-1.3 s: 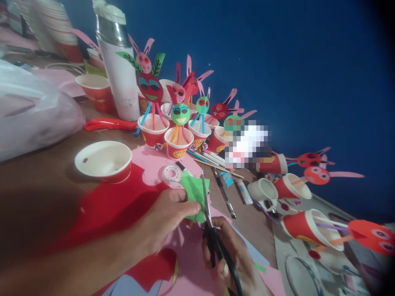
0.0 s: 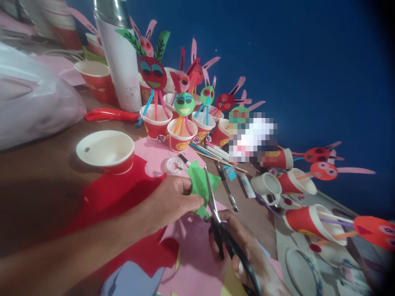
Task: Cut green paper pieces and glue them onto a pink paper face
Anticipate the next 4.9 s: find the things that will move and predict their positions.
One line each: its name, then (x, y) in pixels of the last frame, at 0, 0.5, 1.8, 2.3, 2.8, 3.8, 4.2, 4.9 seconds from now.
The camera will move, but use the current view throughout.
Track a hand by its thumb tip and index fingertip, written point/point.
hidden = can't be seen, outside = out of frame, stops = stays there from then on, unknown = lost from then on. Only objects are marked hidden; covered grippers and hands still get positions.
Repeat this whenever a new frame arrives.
black-handled scissors: (218, 222) (217, 222) (217, 224) (221, 228) (223, 229) (225, 227) (248, 203) (219, 224)
green paper piece: (201, 187) (201, 189) (200, 190) (200, 194) (200, 197) (198, 207) (202, 219) (205, 242)
left hand: (207, 202)/(208, 205) (205, 204)/(212, 204) (203, 208)/(202, 210) (202, 211)/(204, 212) (202, 212)/(205, 214) (201, 213)/(204, 216) (206, 225)/(206, 229) (201, 252)/(200, 260)
right hand: (232, 269)/(216, 225) (235, 264)/(216, 230) (237, 266)/(219, 236) (224, 268)/(218, 234) (228, 270)/(223, 238) (226, 254)/(223, 234) (246, 238)/(239, 207) (220, 252)/(217, 232)

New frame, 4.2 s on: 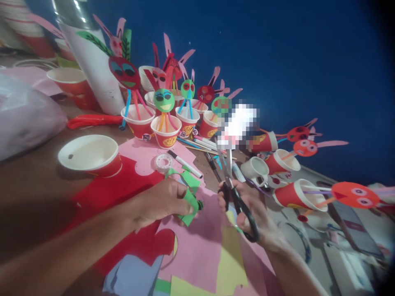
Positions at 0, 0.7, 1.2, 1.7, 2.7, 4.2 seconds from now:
black-handled scissors: (230, 186) (208, 209) (232, 185) (237, 187) (206, 204) (217, 197)
green paper piece: (189, 206) (196, 227) (207, 199) (208, 195) (187, 173) (191, 179)
left hand: (194, 211)/(194, 214) (194, 236)/(193, 243) (210, 216)/(211, 214) (221, 205)/(216, 204) (191, 184)/(193, 183) (196, 191)/(196, 194)
right hand: (228, 216)/(224, 191) (210, 234)/(206, 216) (217, 205)/(226, 189) (218, 202)/(229, 188) (210, 229)/(200, 214) (225, 215)/(211, 211)

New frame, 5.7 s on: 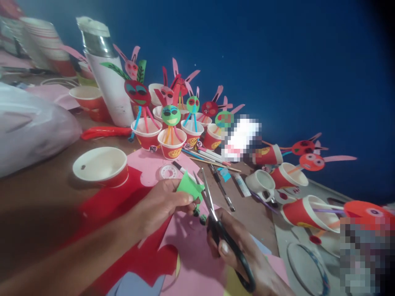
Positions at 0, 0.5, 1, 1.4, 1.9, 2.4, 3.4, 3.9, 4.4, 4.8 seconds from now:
black-handled scissors: (214, 220) (213, 224) (212, 223) (210, 222) (211, 225) (213, 228) (225, 216) (221, 218) (234, 211) (230, 210)
green paper piece: (190, 188) (191, 192) (192, 193) (192, 193) (191, 193) (191, 195) (204, 231) (207, 227) (217, 215) (214, 215)
left hand: (194, 199)/(197, 197) (195, 203)/(200, 202) (196, 206)/(202, 204) (196, 205)/(202, 203) (194, 207)/(199, 207) (195, 210)/(198, 211) (197, 247)/(200, 250) (204, 245)/(207, 249) (214, 230)/(205, 234) (212, 225)/(206, 232)
right hand: (218, 245)/(211, 231) (216, 251)/(210, 235) (215, 250)/(211, 237) (213, 253)/(210, 237) (214, 255)/(210, 239) (216, 261)/(214, 241) (214, 256)/(220, 225) (218, 249)/(217, 224) (218, 233)/(228, 212) (212, 230)/(224, 213)

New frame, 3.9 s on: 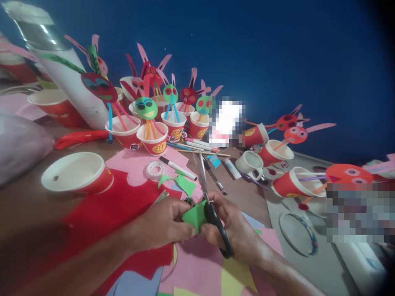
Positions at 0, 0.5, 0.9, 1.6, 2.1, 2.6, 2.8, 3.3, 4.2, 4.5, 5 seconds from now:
black-handled scissors: (208, 204) (219, 195) (216, 195) (216, 197) (220, 193) (215, 195) (215, 196) (224, 186) (203, 212) (202, 211) (200, 211)
green paper piece: (195, 215) (203, 202) (202, 203) (201, 204) (201, 207) (203, 223) (203, 223) (197, 201) (161, 162) (163, 163) (181, 178)
left hand: (193, 233)/(197, 236) (202, 217)/(195, 223) (201, 212)/(195, 220) (198, 213)/(194, 221) (196, 218)/(192, 225) (196, 229)/(195, 236) (196, 228)/(193, 236) (192, 207)/(187, 215) (162, 171)/(155, 180) (164, 172)/(158, 181) (179, 186)/(175, 196)
right hand: (208, 234)/(204, 210) (205, 219)/(213, 197) (200, 217)/(211, 198) (197, 220)/(207, 198) (199, 214)/(209, 193) (197, 218)/(207, 196) (197, 217)/(207, 195) (209, 204)/(214, 188) (207, 237)/(202, 222) (205, 237)/(201, 224) (200, 234)/(200, 222)

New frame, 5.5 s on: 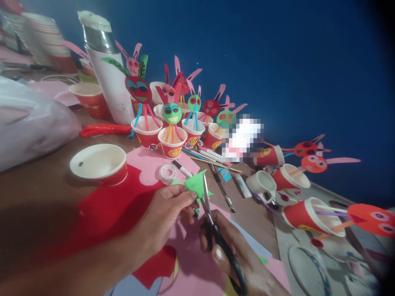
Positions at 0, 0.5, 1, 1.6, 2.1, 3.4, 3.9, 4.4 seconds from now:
green paper piece: (197, 185) (198, 186) (198, 186) (198, 187) (198, 187) (200, 194) stops
left hand: (196, 193)/(196, 202) (198, 195)/(196, 205) (199, 195)/(198, 203) (200, 197)/(198, 204) (199, 196)/(197, 204) (199, 202)/(195, 210) (199, 202)/(195, 212) (200, 204)/(193, 213)
right hand: (213, 252)/(205, 235) (212, 246)/(201, 227) (211, 248)/(201, 229) (213, 246)/(202, 230) (211, 245)/(203, 229) (218, 258)/(212, 238) (217, 256)/(213, 239) (216, 256)/(215, 241)

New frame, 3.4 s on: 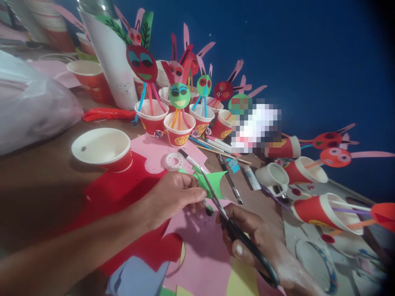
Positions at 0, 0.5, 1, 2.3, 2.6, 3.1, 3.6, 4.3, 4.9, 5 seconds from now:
black-handled scissors: (225, 217) (225, 218) (224, 219) (224, 219) (223, 217) (222, 217) (220, 215) (220, 217) (223, 212) (229, 207)
green paper piece: (210, 184) (210, 185) (211, 187) (210, 184) (208, 184) (208, 183) (207, 182) (206, 181) (202, 186) (200, 187)
left hand: (208, 192)/(204, 201) (209, 193)/(204, 202) (210, 194)/(202, 203) (207, 193)/(199, 202) (207, 193)/(198, 202) (208, 191)/(199, 200) (208, 188)/(198, 197) stops
right hand: (230, 251)/(221, 229) (229, 250)/(222, 230) (229, 250)/(224, 233) (227, 249)/(220, 231) (227, 249)/(219, 231) (225, 247)/(220, 230) (220, 245)/(218, 231) (219, 242)/(217, 230) (215, 234)/(217, 223) (218, 223)/(223, 215)

